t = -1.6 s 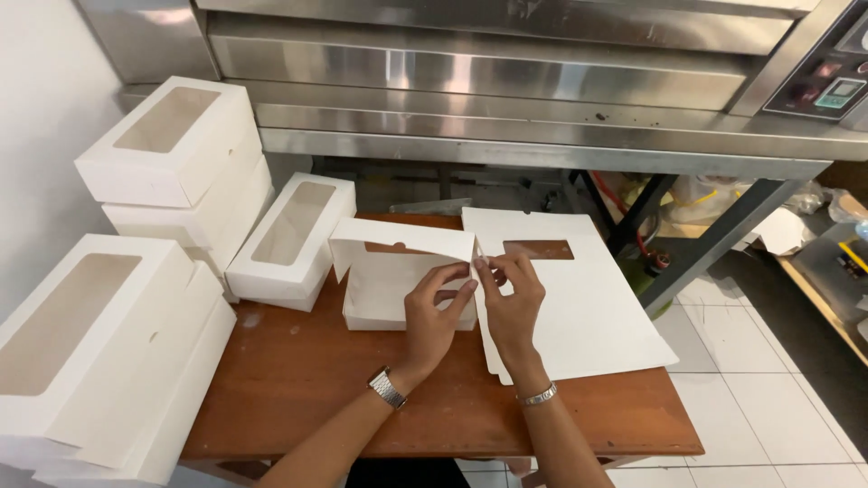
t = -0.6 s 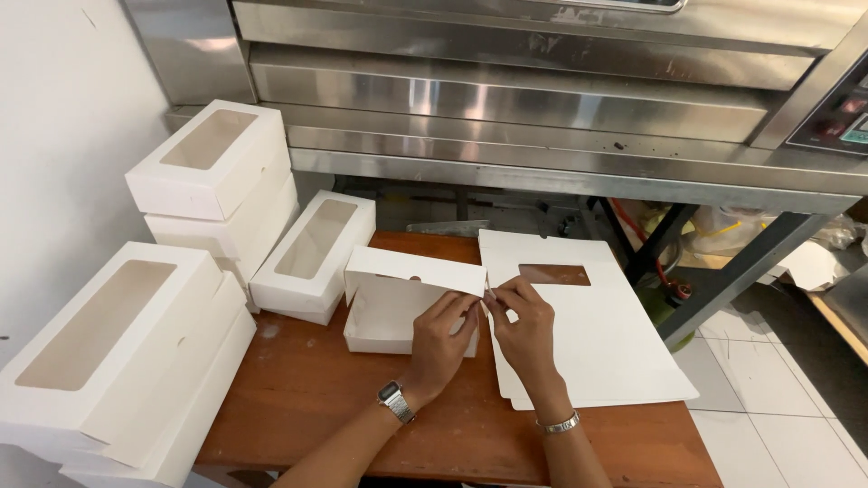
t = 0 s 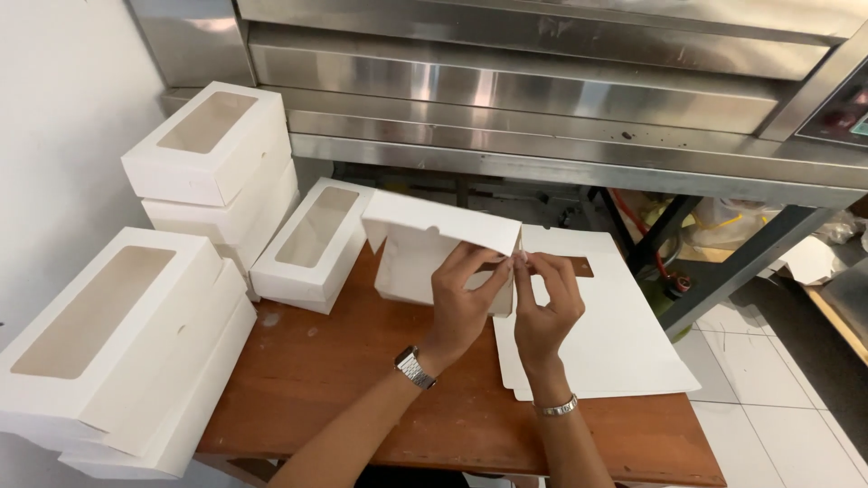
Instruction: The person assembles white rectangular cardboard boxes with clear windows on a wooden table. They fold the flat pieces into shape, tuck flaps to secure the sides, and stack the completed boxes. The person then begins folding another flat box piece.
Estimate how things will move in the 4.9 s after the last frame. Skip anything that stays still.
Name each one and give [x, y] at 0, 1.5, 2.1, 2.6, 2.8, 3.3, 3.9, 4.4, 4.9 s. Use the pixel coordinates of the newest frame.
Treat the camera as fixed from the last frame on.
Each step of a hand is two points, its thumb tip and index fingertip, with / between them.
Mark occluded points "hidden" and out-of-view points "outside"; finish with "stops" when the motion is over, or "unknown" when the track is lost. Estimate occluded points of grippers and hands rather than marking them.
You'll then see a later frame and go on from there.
white cardboard box with window: [437, 253] [440, 265] [438, 256] [439, 259] [439, 257] [435, 268] [431, 275] [430, 266] [438, 247]
left hand: [510, 262]/[510, 252] [500, 277]/[503, 271] [491, 275]/[495, 275] [491, 270]/[488, 273] [492, 274]/[492, 274] [491, 268]/[494, 265] [501, 274]/[496, 266] [498, 262]/[493, 255] [490, 263]/[482, 263]
right hand: [519, 257]/[522, 252] [511, 271]/[508, 272] [503, 276]/[503, 273] [499, 276]/[498, 271] [503, 277]/[501, 272] [501, 271]/[501, 265] [500, 274]/[499, 272] [489, 280]/[491, 251] [510, 275]/[504, 254]

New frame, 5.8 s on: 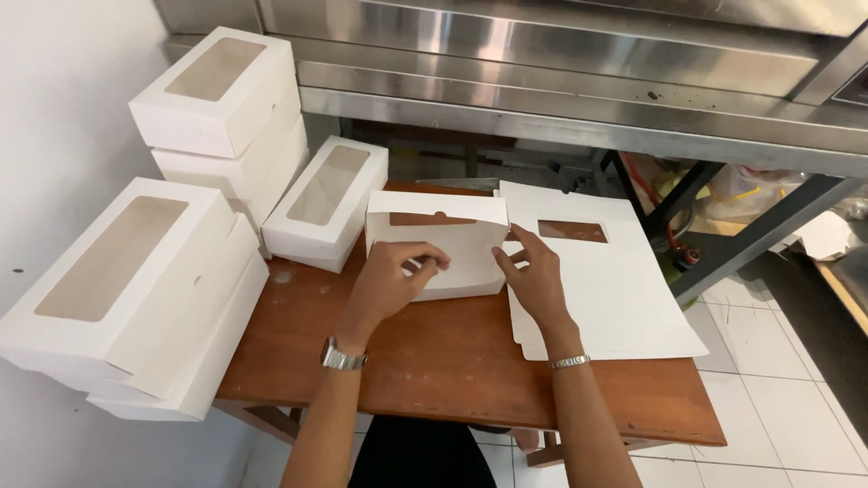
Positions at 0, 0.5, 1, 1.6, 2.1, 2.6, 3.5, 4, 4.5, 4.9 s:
white cardboard box with window: [437, 244] [462, 231] [477, 223] [487, 226] [490, 246] [486, 241] [478, 232] [478, 233] [459, 259] [33, 262]
left hand: [436, 262]/[450, 262] [403, 224]/[387, 200] [427, 204]/[416, 197] [420, 207]/[421, 184] [415, 249]/[439, 216] [458, 263]/[446, 204] [448, 227]/[433, 206] [443, 235]/[427, 216] [430, 321]/[406, 244] [63, 357]/outside
right hand: [495, 249]/[507, 223] [525, 230]/[532, 202] [518, 237]/[529, 203] [544, 234]/[546, 207] [549, 252]/[539, 218] [548, 268]/[533, 227] [508, 256]/[511, 232] [493, 285]/[504, 226] [594, 230]/[535, 197] [565, 218]/[533, 218]

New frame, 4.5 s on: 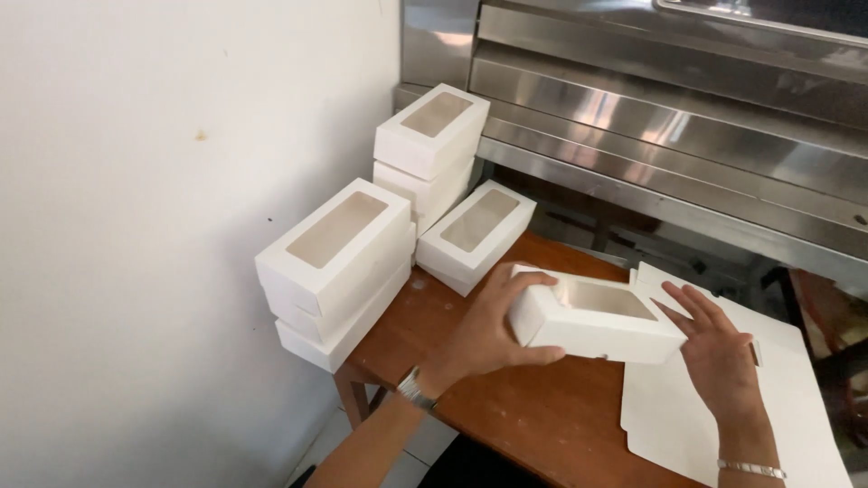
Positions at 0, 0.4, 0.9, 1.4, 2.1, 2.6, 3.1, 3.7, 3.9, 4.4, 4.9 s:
white cardboard box with window: [594, 316] [313, 216] [327, 218] stops
left hand: [561, 357]/[555, 286] [323, 279]/[258, 229] [337, 274]/[281, 224] [339, 303]/[217, 234] [360, 339]/[256, 294] [362, 341]/[275, 289] [349, 334]/[289, 291] [341, 338]/[280, 299] [340, 339]/[280, 300] [347, 342]/[281, 299] [348, 342]/[282, 297]
right hand: [750, 336]/[684, 286] [715, 316]/[676, 305] [664, 318]/[634, 314] [652, 327]/[629, 319] [651, 325]/[628, 319] [690, 314]/[669, 310] [700, 315]/[679, 314] [693, 317]/[672, 316] [691, 317]/[671, 318] [688, 318]/[670, 317] [684, 318]/[667, 317]

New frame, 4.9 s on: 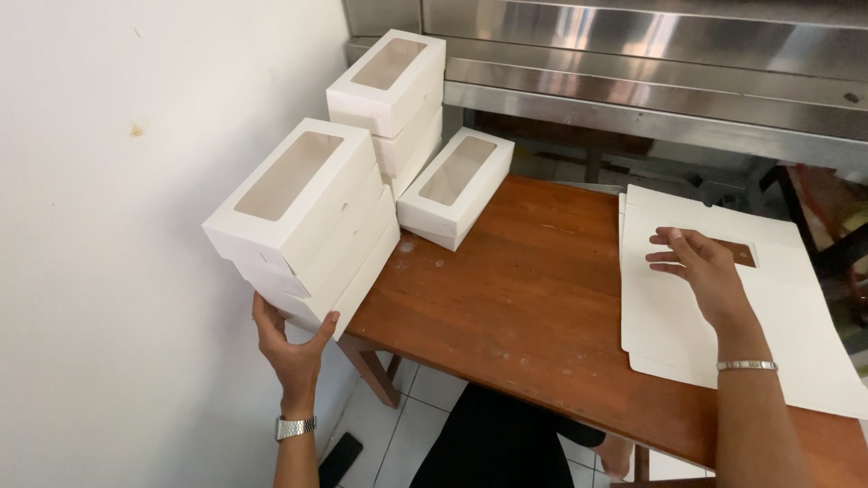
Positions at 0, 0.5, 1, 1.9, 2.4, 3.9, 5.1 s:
flat white box sheet with window: [726, 298] [726, 298] [726, 298] [726, 298] [726, 298] [629, 245] [611, 269]
left hand: [339, 314]/[263, 281] [157, 333]/[181, 292] [245, 140]/[275, 157] [209, 99]/[269, 118] [231, 374]/[222, 353] [551, 230]/[558, 212] [585, 354]/[590, 310]
right hand: [672, 231]/[656, 234] [667, 228]/[660, 231] [460, 243]/[445, 215] [400, 206]/[395, 170] [632, 330]/[641, 294] [671, 221]/[671, 212] [579, 406]/[595, 324]

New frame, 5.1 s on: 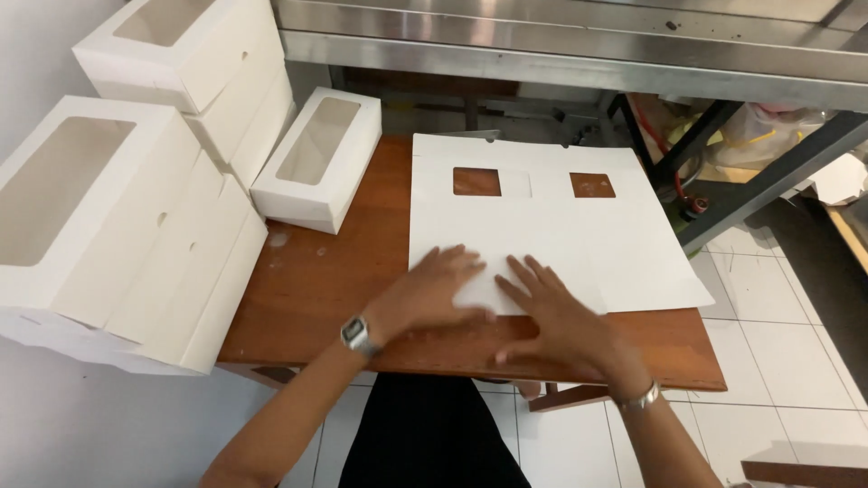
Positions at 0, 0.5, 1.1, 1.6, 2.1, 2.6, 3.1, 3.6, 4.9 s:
flat white box sheet with window: [499, 225] [481, 289] [485, 291] [481, 285] [481, 305] [480, 316] [470, 306] [461, 264] [456, 274]
left hand: [489, 316]/[487, 269] [440, 378]/[453, 367] [448, 349]/[446, 320] [446, 351]/[463, 327] [420, 420]/[450, 403] [422, 439]/[436, 372] [474, 335]/[464, 341] [424, 231]/[435, 224] [462, 325]/[449, 240]
right hand: [492, 370]/[493, 283] [540, 381]/[501, 356] [519, 347]/[536, 335] [506, 356]/[490, 330] [549, 399]/[490, 389] [529, 429]/[506, 364] [520, 421]/[476, 359] [488, 260]/[481, 194] [463, 317]/[469, 227]

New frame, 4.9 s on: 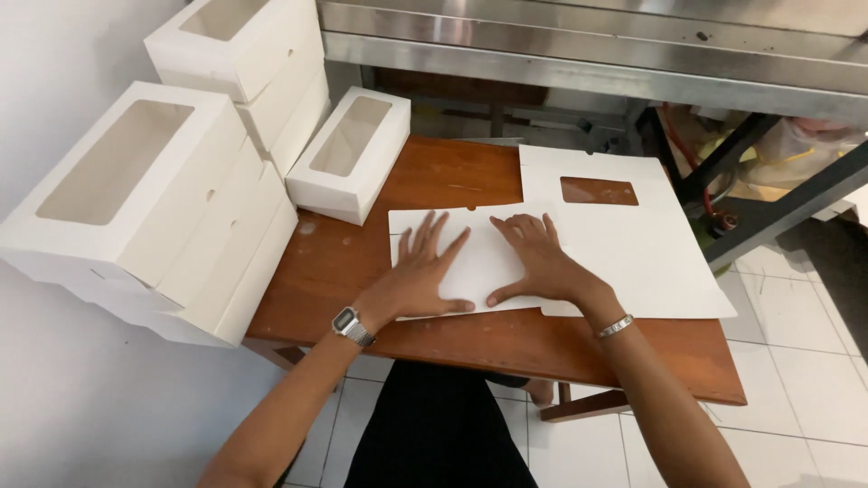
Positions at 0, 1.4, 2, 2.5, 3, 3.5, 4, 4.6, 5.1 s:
flat white box sheet with window: [475, 264] [515, 320] [515, 253] [509, 263] [510, 264] [511, 258] [512, 278] [503, 302] [495, 287]
left hand: [478, 313]/[469, 233] [470, 373]/[481, 346] [452, 368]/[455, 317] [463, 358]/[481, 347] [476, 367]/[494, 343] [487, 331]/[479, 300] [443, 417]/[470, 365] [489, 445]/[498, 341] [487, 277]/[479, 276]
right hand: [479, 307]/[490, 221] [697, 316]/[698, 291] [577, 358]/[557, 332] [562, 373]/[532, 356] [525, 371]/[526, 350] [529, 337]/[554, 310] [538, 408]/[545, 375] [532, 430]/[499, 343] [544, 293]/[542, 226]

